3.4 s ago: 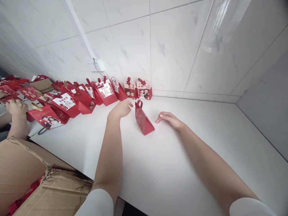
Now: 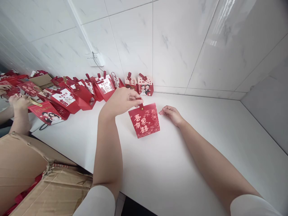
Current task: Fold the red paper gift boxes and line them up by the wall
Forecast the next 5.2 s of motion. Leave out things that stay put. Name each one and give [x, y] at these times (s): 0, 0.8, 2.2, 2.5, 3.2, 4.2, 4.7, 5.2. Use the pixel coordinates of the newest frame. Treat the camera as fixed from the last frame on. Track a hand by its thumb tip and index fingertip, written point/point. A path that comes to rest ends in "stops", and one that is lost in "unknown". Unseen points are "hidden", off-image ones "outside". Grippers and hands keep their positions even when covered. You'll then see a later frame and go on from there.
red paper gift box with gold Chinese characters: [145, 121] [147, 119] [154, 116] [153, 115] [154, 101] [155, 101] [148, 110] hidden
left hand: [143, 102]/[143, 104] [146, 99]/[145, 100] [147, 104]/[148, 98] [141, 118]/[143, 111] [146, 103]/[150, 105] [147, 106]/[145, 105] [129, 89]/[137, 93] unknown
right hand: [163, 108]/[163, 111] [162, 108]/[163, 112] [163, 108]/[161, 110] [161, 118]/[155, 110] [163, 107]/[164, 108] [166, 105]/[167, 107] [169, 103]/[166, 108] [168, 105]/[166, 109]

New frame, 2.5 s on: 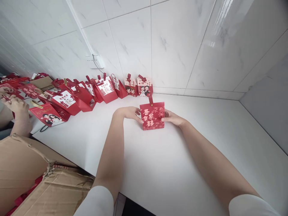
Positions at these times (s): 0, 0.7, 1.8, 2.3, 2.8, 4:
red paper gift box with gold Chinese characters: [153, 116] [154, 102] [155, 102] [148, 111] hidden [139, 121]
left hand: [141, 119]/[143, 112] [146, 104]/[150, 106] [146, 107]/[145, 106] [129, 90]/[137, 94] unknown
right hand: [161, 119]/[155, 111] [163, 107]/[163, 109] [165, 106]/[166, 108] [169, 104]/[165, 109] [167, 106]/[166, 110] [165, 107]/[165, 110]

